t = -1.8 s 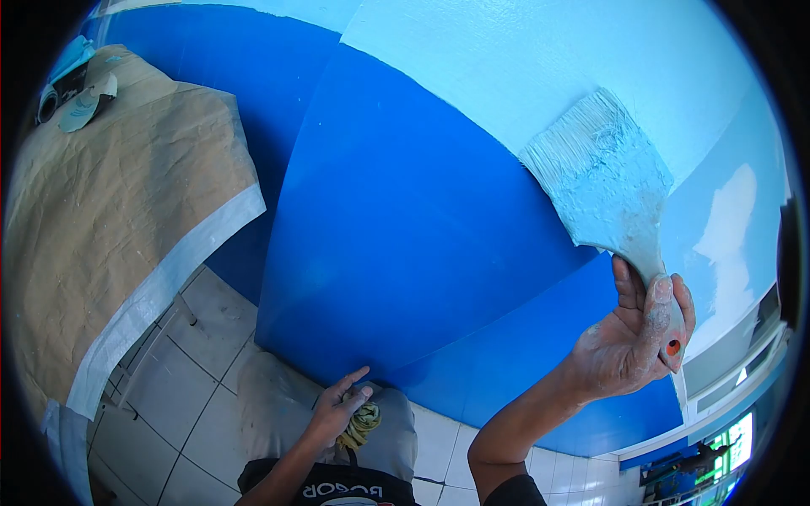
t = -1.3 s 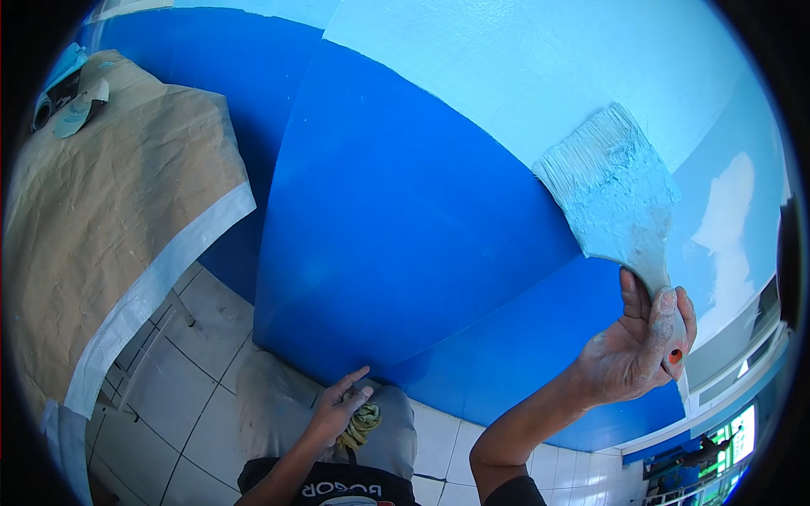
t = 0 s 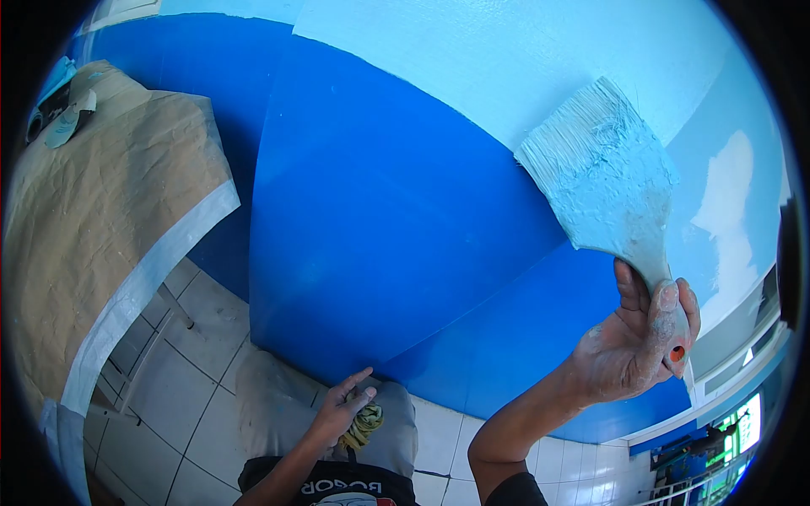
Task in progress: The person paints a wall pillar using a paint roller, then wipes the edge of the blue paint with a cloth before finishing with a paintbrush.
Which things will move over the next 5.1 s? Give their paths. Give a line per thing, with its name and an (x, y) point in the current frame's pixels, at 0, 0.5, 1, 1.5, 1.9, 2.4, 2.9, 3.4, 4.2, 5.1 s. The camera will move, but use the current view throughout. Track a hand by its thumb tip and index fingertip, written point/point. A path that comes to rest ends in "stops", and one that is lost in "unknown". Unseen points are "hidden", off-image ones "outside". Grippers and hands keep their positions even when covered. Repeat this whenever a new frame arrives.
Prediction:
wide paintbrush coated in light blue paint: (614, 205) (626, 226) (650, 273) (615, 360) (594, 360) (582, 351) (581, 348) (578, 347) (575, 353) (577, 360)
crumpled yellow-green cloth: (362, 425) (367, 428) (371, 431) (326, 326) (337, 192) (295, 140) (306, 113) (335, 116) (407, 144) (485, 187)
left hand: (375, 391)/(371, 370) (381, 395)/(376, 376) (383, 398)/(379, 382) (304, 301)/(307, 297) (343, 171)/(307, 140) (314, 108)/(285, 88) (320, 64)/(294, 53) (350, 68)/(328, 71) (426, 98)/(403, 95) (501, 154)/(485, 148)
right hand: (670, 297)/(675, 276) (670, 313)/(672, 292) (679, 345)/(681, 328) (627, 421)/(630, 408) (619, 419)/(613, 399) (611, 408)/(605, 390) (612, 402)/(609, 387) (610, 398)/(610, 384) (607, 407)/(602, 390) (608, 411)/(602, 396)

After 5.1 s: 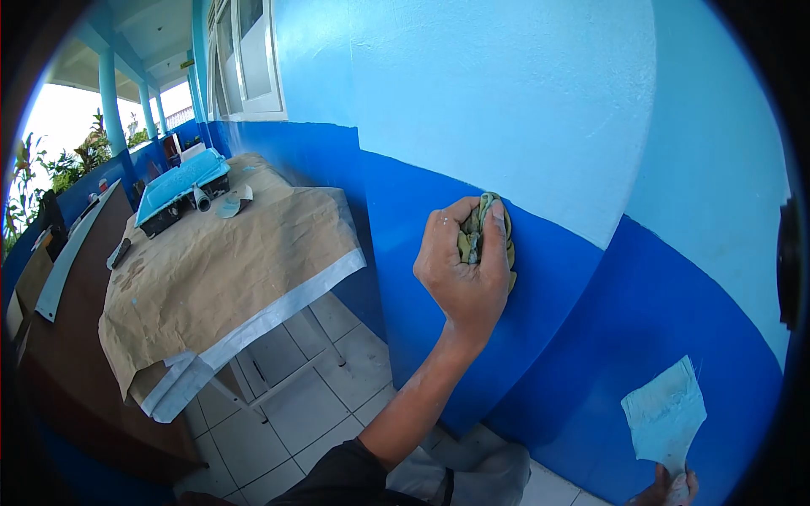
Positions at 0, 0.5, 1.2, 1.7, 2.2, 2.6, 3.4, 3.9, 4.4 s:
wide paintbrush coated in light blue paint: (666, 428) (668, 431) (669, 437) (667, 440) (667, 444) (665, 449) (721, 275) (724, 207) (713, 63)
crumpled yellow-green cloth: (486, 237) (507, 247) (535, 260) (562, 273) (583, 284) (622, 344) (415, 440) (403, 431) (400, 418)
left hand: (493, 205)/(481, 204) (515, 218)/(503, 215) (548, 232)/(533, 227) (583, 247)/(566, 245) (604, 261)/(592, 258) (627, 330)/(632, 323) (442, 433)/(437, 421) (427, 420)/(422, 413) (419, 411)/(415, 403)
right hand: (681, 497)/(682, 476) (680, 500)/(683, 481) (681, 500)/(687, 484) (666, 486)/(686, 492) (665, 491)/(683, 498) (663, 496)/(682, 505) (757, 334)/(774, 316) unknown

